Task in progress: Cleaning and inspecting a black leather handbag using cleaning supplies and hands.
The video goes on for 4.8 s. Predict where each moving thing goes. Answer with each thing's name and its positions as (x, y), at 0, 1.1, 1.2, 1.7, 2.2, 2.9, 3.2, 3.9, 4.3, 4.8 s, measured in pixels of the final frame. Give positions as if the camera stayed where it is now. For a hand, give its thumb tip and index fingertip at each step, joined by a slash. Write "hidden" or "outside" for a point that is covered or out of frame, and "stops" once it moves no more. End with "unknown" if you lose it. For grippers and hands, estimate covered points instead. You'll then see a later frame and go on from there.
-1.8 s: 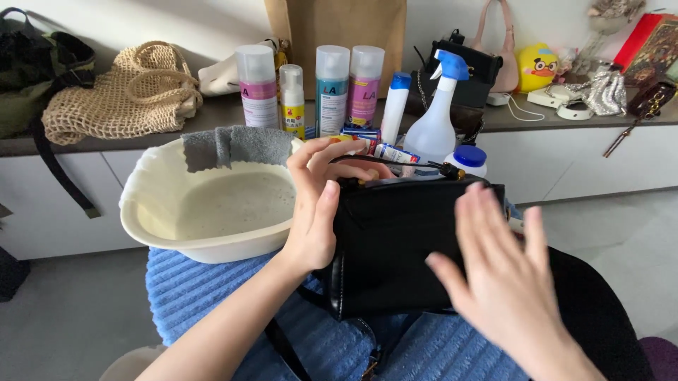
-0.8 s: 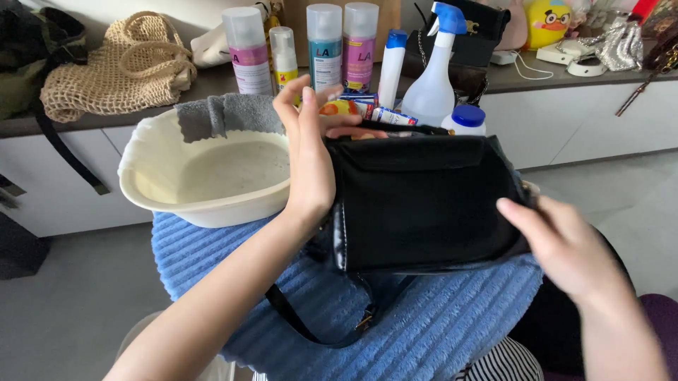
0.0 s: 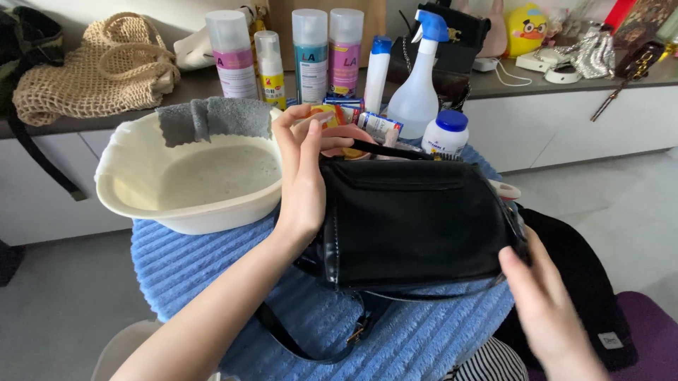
black leather handbag: (411, 222) (394, 221) (396, 217) (400, 228) (387, 228) (391, 230) (391, 230) (398, 228) stops
left hand: (313, 120)/(315, 115) (299, 155)/(294, 123) (297, 155)/(295, 122) (291, 175)/(291, 149) (310, 206)/(307, 179) (331, 229)/(325, 196) (329, 231)/(323, 199) (322, 155)/(309, 130) (298, 135)/(289, 119) (303, 164)/(287, 143)
right hand: (507, 251)/(502, 216) (348, 278)/(384, 201) (315, 323)/(352, 220) (344, 323)/(349, 257) (368, 289)/(370, 275) (430, 227)/(390, 198) (413, 236)/(407, 209) (380, 335)/(360, 282) (333, 339)/(336, 251) (306, 322)/(350, 221)

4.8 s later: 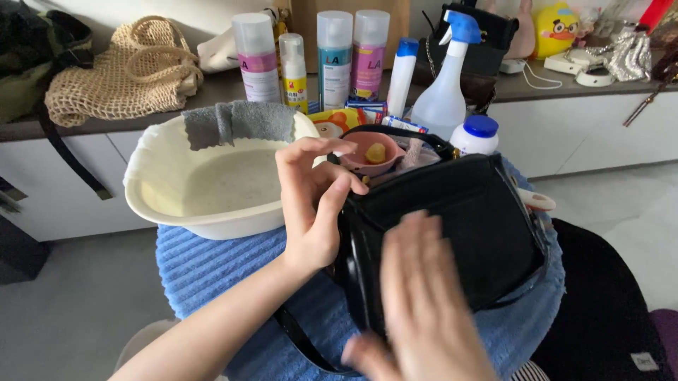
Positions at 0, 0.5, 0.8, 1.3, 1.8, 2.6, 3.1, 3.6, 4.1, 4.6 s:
black leather handbag: (440, 241) (441, 254) (440, 245) (437, 249) (440, 251) (442, 253) (445, 257) (442, 260) (442, 265) (455, 276)
left hand: (342, 176)/(325, 154) (355, 190)/(333, 157) (348, 185)/(329, 156) (354, 193)/(333, 157) (354, 189)/(332, 153) (352, 189)/(329, 155) (333, 204)/(327, 158) (335, 202)/(324, 158) (333, 210)/(321, 159) (355, 243)/(347, 185)
right hand: (337, 340)/(389, 236) (454, 269)/(493, 222) (359, 364)/(387, 248) (414, 278)/(455, 211) (436, 346)/(434, 261) (427, 365)/(427, 265) (336, 374)/(369, 251) (459, 296)/(469, 220) (460, 237)/(453, 177) (503, 344)/(525, 227)

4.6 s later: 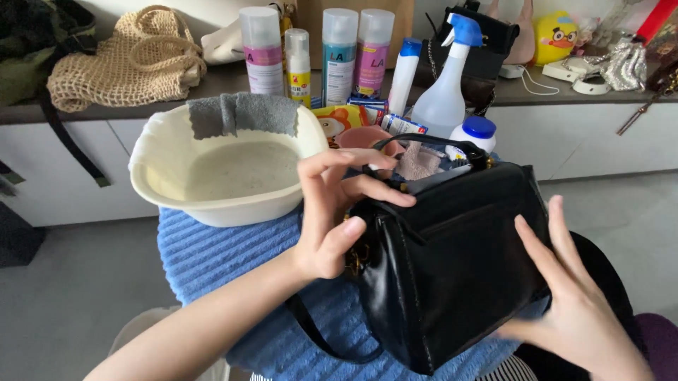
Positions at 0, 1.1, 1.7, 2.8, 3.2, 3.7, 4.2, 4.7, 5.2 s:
black leather handbag: (450, 262) (418, 243) (409, 230) stops
left hand: (360, 221)/(353, 168) (484, 174)/(477, 96) (418, 292)/(418, 213) outside outside (430, 314)/(433, 292) outside/(415, 367) outside/(403, 373) outside/(399, 366)
right hand: (492, 331)/(517, 220) (456, 252)/(433, 203) (442, 297)/(471, 249) outside/(466, 308) (548, 380)/(462, 306) (443, 348)/(463, 313) outside/(509, 295) (542, 349)/(522, 302) outside/(511, 296)

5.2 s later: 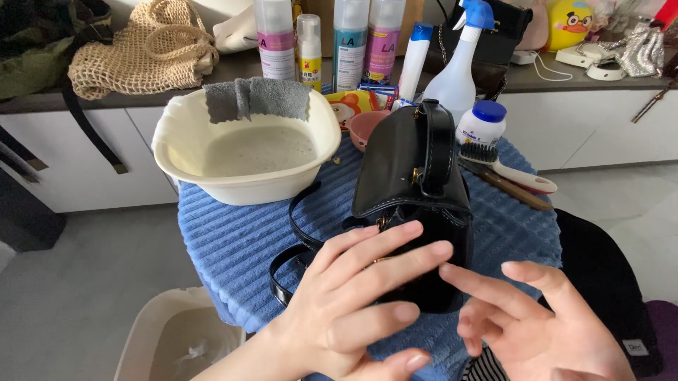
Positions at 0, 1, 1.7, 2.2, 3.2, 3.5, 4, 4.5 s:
black leather handbag: (413, 201) (421, 207) (437, 221) (427, 210) (439, 207) (438, 208) (436, 204) (430, 197)
left hand: (423, 358)/(400, 325) (469, 311)/(485, 249) (482, 349)/(499, 245) (458, 213)/(400, 125) (422, 251)/(444, 245) (416, 215)/(409, 186) (394, 206)/(380, 166) (390, 208)/(369, 165)
right hand: (558, 351)/(509, 265) (472, 340)/(501, 299) (462, 340)/(522, 284) (442, 278)/(523, 249) (453, 288)/(516, 287) (448, 289)/(489, 274) (440, 288)/(454, 267) (446, 286)/(431, 254)

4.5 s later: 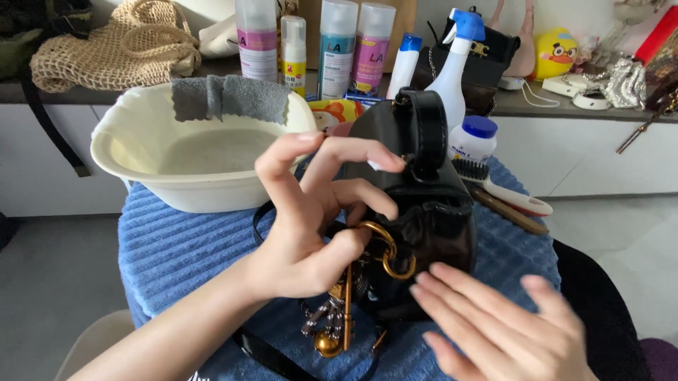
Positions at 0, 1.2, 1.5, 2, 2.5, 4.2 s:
black leather handbag: (413, 210) (404, 207) (412, 209) (403, 206) (398, 205) (403, 205)
left hand: (361, 220)/(325, 152) (357, 240)/(334, 173) (363, 244)/(345, 171) (349, 242)/(327, 169) (349, 246)/(332, 179) (364, 262)/(350, 190)
right hand: (431, 327)/(413, 284) (392, 305)/(409, 243) (400, 324)/(417, 262) (374, 341)/(407, 246) (369, 313)/(421, 235) (401, 336)/(417, 279)

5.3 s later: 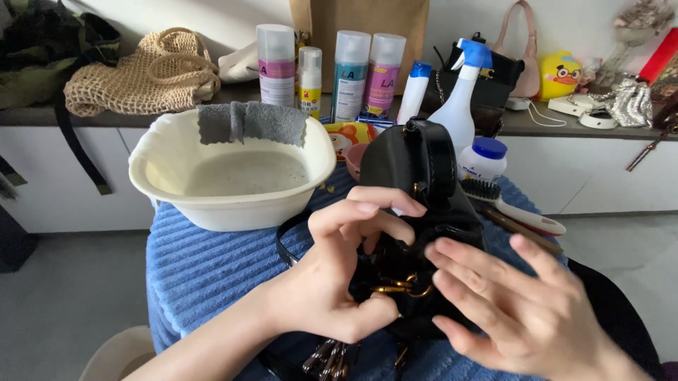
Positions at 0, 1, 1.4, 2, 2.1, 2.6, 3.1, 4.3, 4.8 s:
left hand: (391, 284)/(376, 216) (380, 264)/(371, 201) (379, 263)/(372, 200) (380, 265)/(371, 201) (382, 266)/(373, 202) (384, 268)/(379, 207) (383, 263)/(371, 199) (377, 264)/(364, 197) (377, 265)/(363, 198)
right hand: (437, 314)/(430, 273) (406, 371)/(378, 339) (394, 359)/(369, 324) (446, 364)/(416, 326) (465, 351)/(437, 312) (449, 379)/(422, 332) (476, 337)/(463, 309) (463, 349)/(435, 311) (463, 323)/(445, 283)

